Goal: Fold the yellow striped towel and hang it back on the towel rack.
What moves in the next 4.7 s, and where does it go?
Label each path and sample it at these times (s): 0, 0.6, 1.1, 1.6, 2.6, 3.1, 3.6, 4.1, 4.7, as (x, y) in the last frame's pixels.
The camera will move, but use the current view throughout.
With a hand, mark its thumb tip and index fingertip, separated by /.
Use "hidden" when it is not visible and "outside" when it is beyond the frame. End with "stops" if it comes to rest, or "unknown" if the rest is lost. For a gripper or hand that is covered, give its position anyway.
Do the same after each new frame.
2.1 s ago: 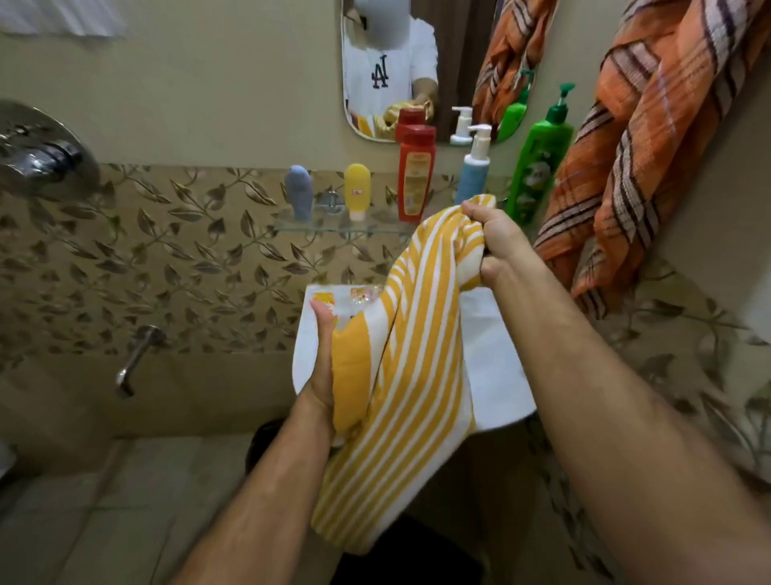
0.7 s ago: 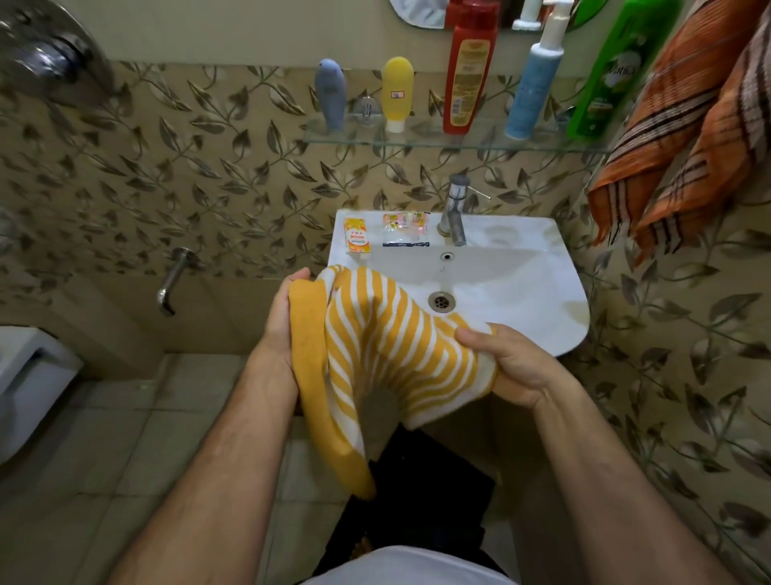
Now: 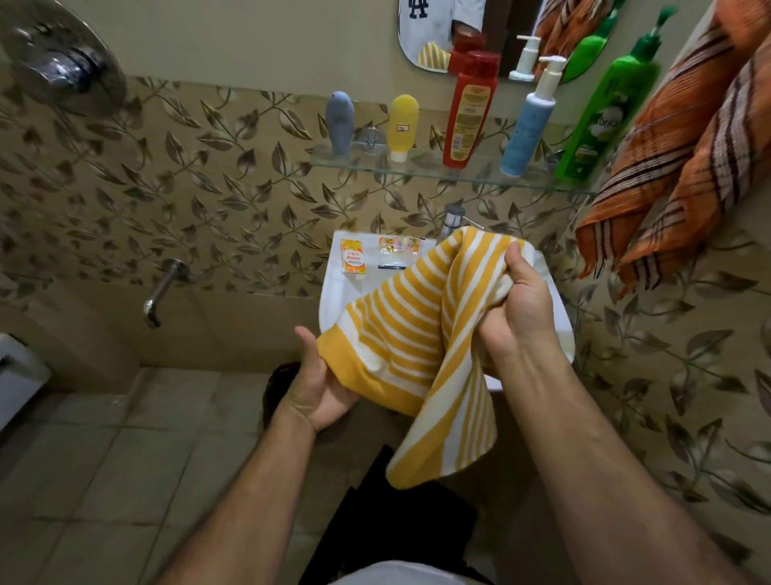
yellow striped towel: (428, 338) (442, 326) (403, 333) (415, 328) (407, 305) (421, 291) (423, 252) (422, 269) (430, 232)
left hand: (317, 317)/(376, 325) (374, 328)/(380, 314) (320, 239)/(331, 245) (318, 246)/(316, 264) (310, 201)/(301, 186) (299, 178)/(270, 169) (307, 147)/(298, 106) (309, 153)/(305, 139) (301, 136)/(285, 75)
right hand: (501, 244)/(470, 246) (538, 241)/(507, 245) (537, 276)/(535, 271) (554, 242)/(541, 242) (548, 229)/(557, 201) (566, 189)/(577, 163) (584, 161)/(584, 133) (596, 158)/(582, 148) (589, 158)/(598, 130)

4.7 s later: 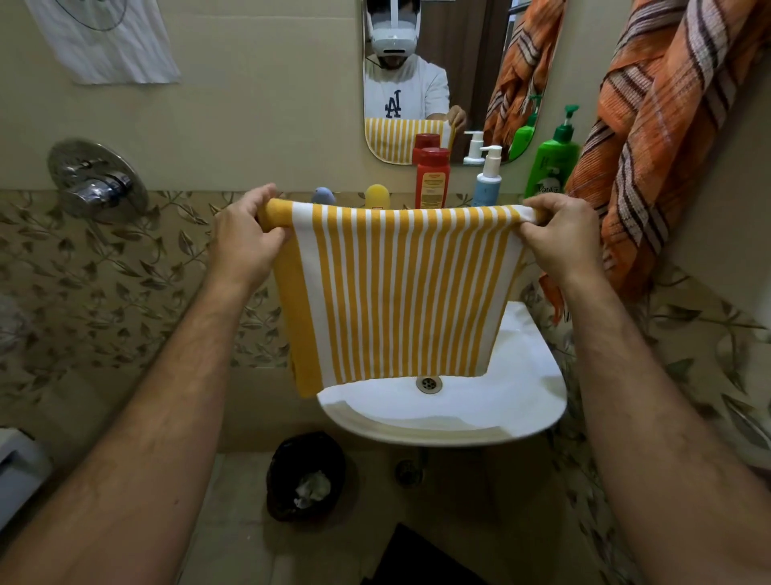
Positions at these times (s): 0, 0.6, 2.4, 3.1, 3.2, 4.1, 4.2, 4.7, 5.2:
yellow striped towel: (398, 293) (392, 302) (375, 309) (417, 282) (423, 286) (397, 322) (398, 318) (396, 314) (388, 300)
left hand: (284, 227)/(270, 185) (273, 207)/(263, 209) (254, 240)/(273, 245) (318, 309)/(370, 309) (361, 312)/(368, 307) (310, 256)/(303, 271) (310, 257)/(304, 270) (301, 265)/(289, 275) (290, 246)/(292, 255)
right hand: (520, 222)/(524, 200) (514, 205)/(513, 204) (482, 222)/(442, 227) (504, 186)/(456, 186) (515, 192)/(470, 193) (493, 283)/(509, 260) (492, 286)/(501, 253) (493, 276)/(500, 252) (490, 297)/(490, 262)

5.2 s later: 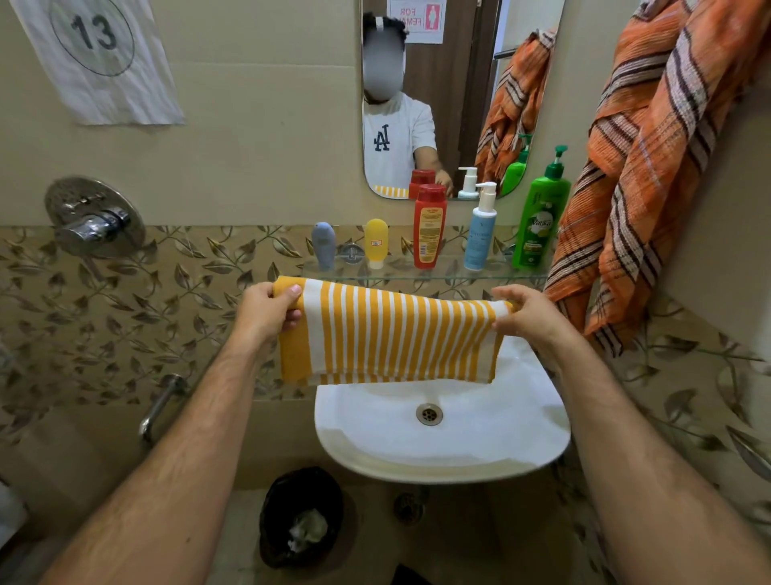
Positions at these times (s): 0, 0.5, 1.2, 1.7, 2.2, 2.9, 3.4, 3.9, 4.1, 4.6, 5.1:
yellow striped towel: (392, 335) (398, 324) (412, 323) (418, 298) (413, 286) (498, 282) (534, 261) (612, 183) (660, 152) outside outside
left hand: (293, 284)/(295, 292) (309, 305)/(284, 275) (298, 312)/(289, 297) (375, 251)/(401, 251) (401, 228)/(406, 220) (478, 225)/(457, 219) (518, 157)/(523, 166) (585, 111)/(593, 116) (651, 66)/(659, 60) outside outside
right hand: (493, 331)/(491, 295) (498, 296)/(499, 296) (479, 247)/(487, 231) (442, 224)/(447, 197) (479, 188)/(491, 188) (526, 164)/(518, 175) (585, 198)/(578, 180) (692, 78)/(700, 66) outside outside unknown

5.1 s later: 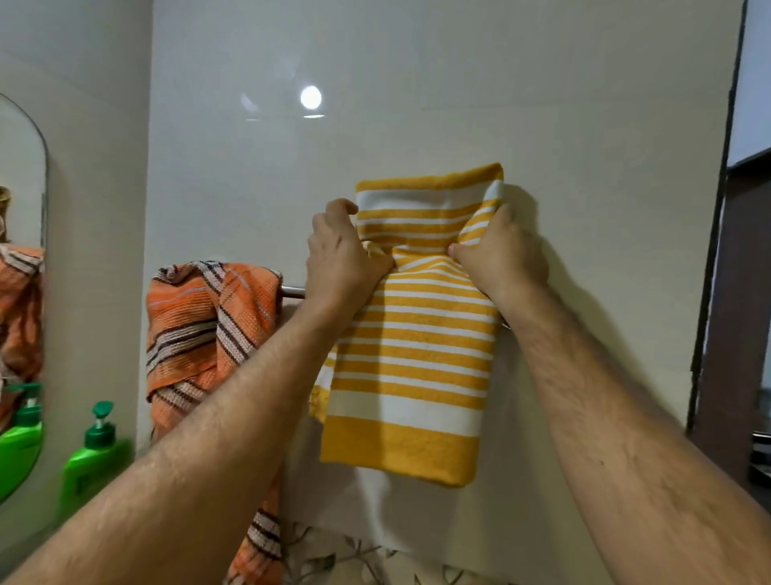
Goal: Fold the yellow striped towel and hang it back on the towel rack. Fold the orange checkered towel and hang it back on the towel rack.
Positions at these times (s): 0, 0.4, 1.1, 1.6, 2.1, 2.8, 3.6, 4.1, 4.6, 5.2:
yellow striped towel: (416, 326) (415, 321) (401, 362) (411, 360) (410, 359) (422, 356) (436, 360) stops
orange checkered towel: (214, 350) (214, 350) (214, 350) (214, 350) (214, 350) (214, 350) (214, 350) (199, 470) (241, 478) (320, 497)
left hand: (392, 256)/(357, 212) (405, 242)/(413, 237) (399, 265)/(402, 276) (402, 253)/(400, 278) (413, 279)/(393, 283) (420, 344)/(366, 311) (369, 351)/(351, 322) (222, 298)/(209, 300) (231, 276)/(191, 313) (249, 313)/(255, 331)
right hand: (450, 241)/(492, 223) (461, 225)/(480, 205) (414, 258)/(432, 281) unknown

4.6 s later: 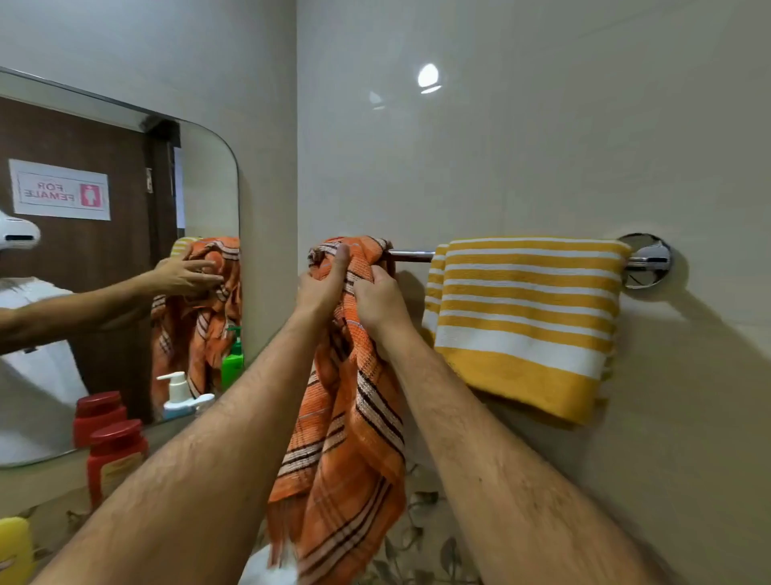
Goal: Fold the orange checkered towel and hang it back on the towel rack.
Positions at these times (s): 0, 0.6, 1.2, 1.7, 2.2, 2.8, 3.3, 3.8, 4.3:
orange checkered towel: (347, 392) (408, 415) outside hidden hidden hidden outside outside outside
left hand: (346, 243)/(323, 276) (347, 264)/(355, 280) (191, 371)/(285, 399) outside outside outside outside/(295, 555) (287, 492)/(289, 527) (311, 563)/outside
right hand: (355, 277)/(342, 280) (356, 283)/(369, 279) (386, 510)/(421, 516) outside unknown

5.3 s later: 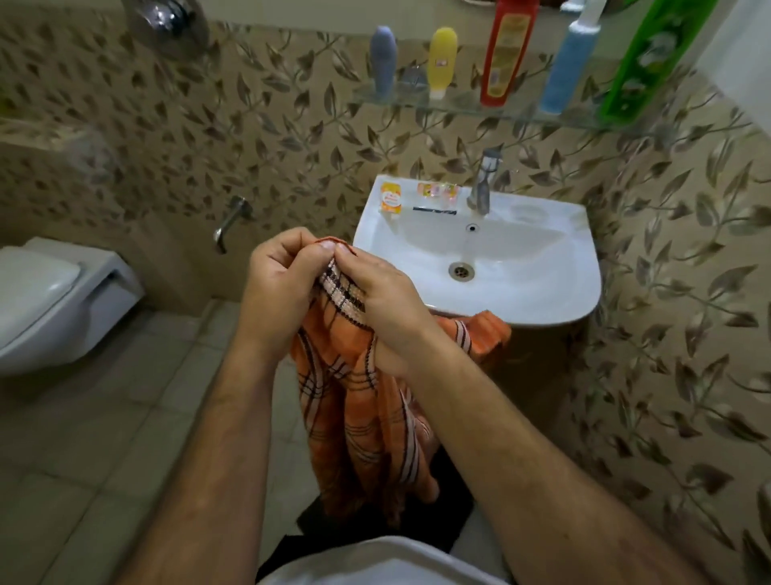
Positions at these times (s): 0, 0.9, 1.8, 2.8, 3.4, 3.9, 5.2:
orange checkered towel: (367, 386) (410, 369) (451, 292) (426, 277) (432, 276) (427, 279) (414, 295)
left hand: (333, 243)/(322, 273) (410, 292)/(408, 297) (435, 257)/(438, 265) (442, 223)/(436, 225) (424, 232)/(407, 236) (435, 228)/(424, 223) (277, 167)/(278, 172)
right hand: (332, 256)/(303, 258) (419, 280)/(436, 299) (504, 200)/(511, 204) (433, 226)/(439, 215) (479, 195)/(497, 204) (454, 213)/(478, 223) (488, 256)/(500, 260)

